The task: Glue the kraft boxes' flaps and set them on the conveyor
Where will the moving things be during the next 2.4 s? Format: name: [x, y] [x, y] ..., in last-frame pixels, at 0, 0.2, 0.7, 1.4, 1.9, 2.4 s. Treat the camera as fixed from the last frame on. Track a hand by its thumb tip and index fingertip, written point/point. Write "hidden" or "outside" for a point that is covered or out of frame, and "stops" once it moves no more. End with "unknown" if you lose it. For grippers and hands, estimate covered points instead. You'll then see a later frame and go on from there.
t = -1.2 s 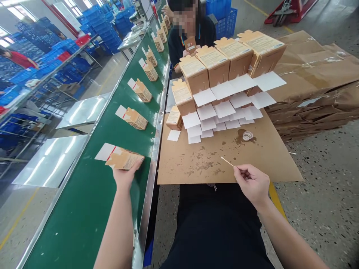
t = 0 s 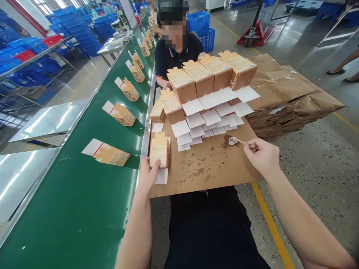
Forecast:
kraft box with white flaps: [159, 152] [149, 170] [162, 160] [165, 161] [171, 167] [104, 179]
thin glue swab: [240, 141] [239, 143] [231, 146] [192, 171] [206, 168] [228, 159]
left hand: [160, 158]/[153, 158] [154, 178]/[150, 168] [172, 168]/[158, 159] [177, 170]/[163, 160] [182, 173]/[168, 164] [122, 177]/[102, 177]
right hand: [243, 144]/[246, 150] [242, 145]/[245, 149] [235, 152]/[233, 157] [197, 174]/[199, 181] [212, 171]/[213, 178] [233, 163]/[234, 168]

